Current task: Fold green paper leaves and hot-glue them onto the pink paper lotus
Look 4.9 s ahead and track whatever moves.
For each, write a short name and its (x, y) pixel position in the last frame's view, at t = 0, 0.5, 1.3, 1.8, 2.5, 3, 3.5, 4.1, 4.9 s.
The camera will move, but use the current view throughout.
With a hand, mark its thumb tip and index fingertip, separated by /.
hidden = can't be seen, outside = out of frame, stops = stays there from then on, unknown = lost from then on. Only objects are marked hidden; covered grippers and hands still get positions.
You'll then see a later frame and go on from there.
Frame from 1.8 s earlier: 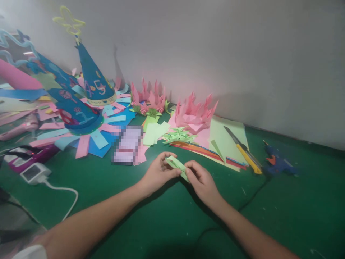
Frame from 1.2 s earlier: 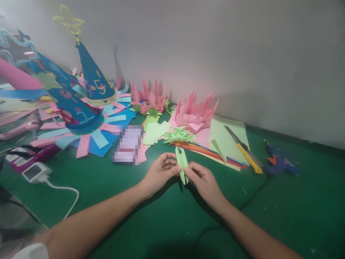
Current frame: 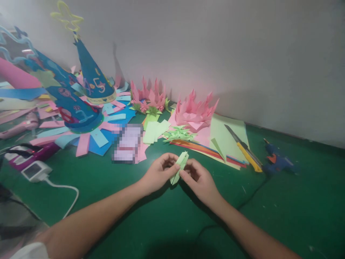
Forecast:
left hand: (183, 165)/(179, 162) (183, 166)/(178, 166) (182, 165)/(177, 170) (183, 167)/(179, 171) (181, 168)/(178, 172) (183, 170)/(181, 173) (181, 173)/(184, 174) (182, 163)/(175, 166) (182, 166)/(180, 166)
right hand: (181, 171)/(181, 170) (187, 166)/(191, 153) (184, 170)/(183, 167) (184, 169)/(183, 169) (183, 171)/(182, 172) (183, 169)/(183, 170) (183, 170)/(183, 170) (185, 169)/(189, 170) (184, 174)/(179, 176)

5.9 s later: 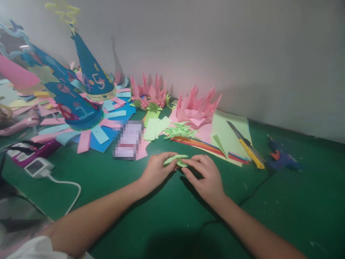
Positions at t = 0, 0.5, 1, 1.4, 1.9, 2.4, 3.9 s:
folded green paper leaf: (177, 160) (174, 159) (177, 160) (178, 166) (179, 166) (181, 169) (181, 169)
left hand: (178, 160)/(180, 157) (178, 160)/(180, 157) (183, 159)/(181, 159) (181, 168)/(180, 166) (186, 167)/(183, 164) (187, 171)/(185, 169) (186, 173)/(184, 172)
right hand: (185, 168)/(181, 162) (185, 169)/(178, 160) (183, 168)/(188, 159) (184, 170)/(183, 169) (186, 169)/(186, 168) (188, 171)/(190, 177) (189, 171)/(186, 173)

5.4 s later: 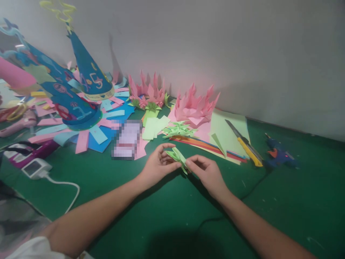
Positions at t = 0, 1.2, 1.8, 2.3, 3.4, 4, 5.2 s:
left hand: (182, 163)/(174, 147) (186, 167)/(182, 161) (185, 166)/(174, 156) (185, 168)/(178, 158) (183, 168)/(179, 162) (183, 163)/(179, 157) (184, 165)/(179, 155)
right hand: (186, 161)/(187, 166) (183, 169)/(192, 178) (187, 165)/(187, 151) (186, 165)/(189, 164) (188, 164)/(187, 165) (185, 166)/(184, 167) (185, 162)/(185, 165)

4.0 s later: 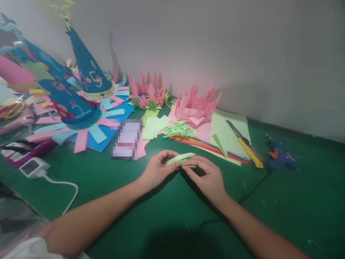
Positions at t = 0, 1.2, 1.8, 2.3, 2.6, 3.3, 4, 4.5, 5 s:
folded green paper leaf: (181, 159) (179, 159) (178, 160) (181, 163) (180, 165) (178, 167) (178, 168) (178, 169) (180, 172)
left hand: (183, 163)/(179, 158) (184, 166)/(179, 156) (182, 163)/(174, 157) (183, 164)/(178, 160) (181, 163)/(179, 164) (176, 167)/(178, 169) (179, 172)/(176, 169) (175, 170)/(177, 172) (174, 170)/(177, 172)

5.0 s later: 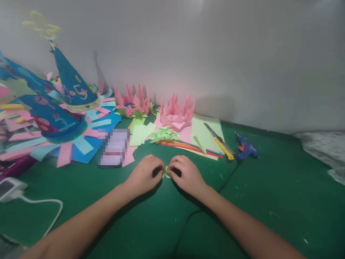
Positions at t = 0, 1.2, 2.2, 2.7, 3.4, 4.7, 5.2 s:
folded green paper leaf: (167, 173) (173, 185) (172, 185) (174, 186) (178, 180) (181, 177) (190, 135)
left hand: (161, 171)/(164, 172) (168, 182)/(170, 184) (168, 182)/(168, 183) (171, 180)/(171, 183) (176, 178)/(175, 181) (176, 174)/(177, 178) (188, 134)/(187, 135)
right hand: (169, 170)/(169, 173) (176, 182)/(176, 185) (175, 182)/(175, 185) (176, 182)/(176, 185) (181, 179)/(179, 182) (185, 175)/(183, 177) (202, 149)/(206, 142)

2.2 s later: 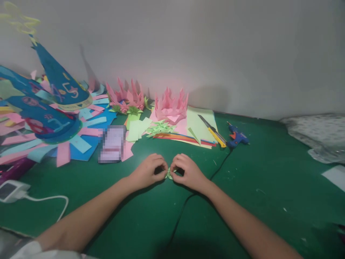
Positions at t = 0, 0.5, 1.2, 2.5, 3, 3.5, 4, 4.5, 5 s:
folded green paper leaf: (169, 173) (171, 174) (174, 168) (177, 165) (184, 126) (181, 125) stops
light green paper square: (196, 135) (196, 135) (196, 135) (196, 135) (196, 135) (197, 136) (215, 124) (172, 152) (168, 152)
left hand: (166, 171)/(166, 172) (168, 169)/(168, 172) (172, 167)/(172, 170) (172, 164)/(174, 167) (182, 126)/(181, 127) (176, 151)/(184, 150) (180, 152)/(180, 149) (170, 143)/(171, 142) (167, 143)/(164, 142)
right hand: (172, 171)/(172, 173) (173, 171)/(173, 173) (177, 168)/(175, 170) (181, 164)/(179, 166) (196, 139)/(200, 133) (199, 139)/(204, 131) (213, 137)/(221, 132) (185, 158)/(187, 155) (183, 164)/(171, 152)

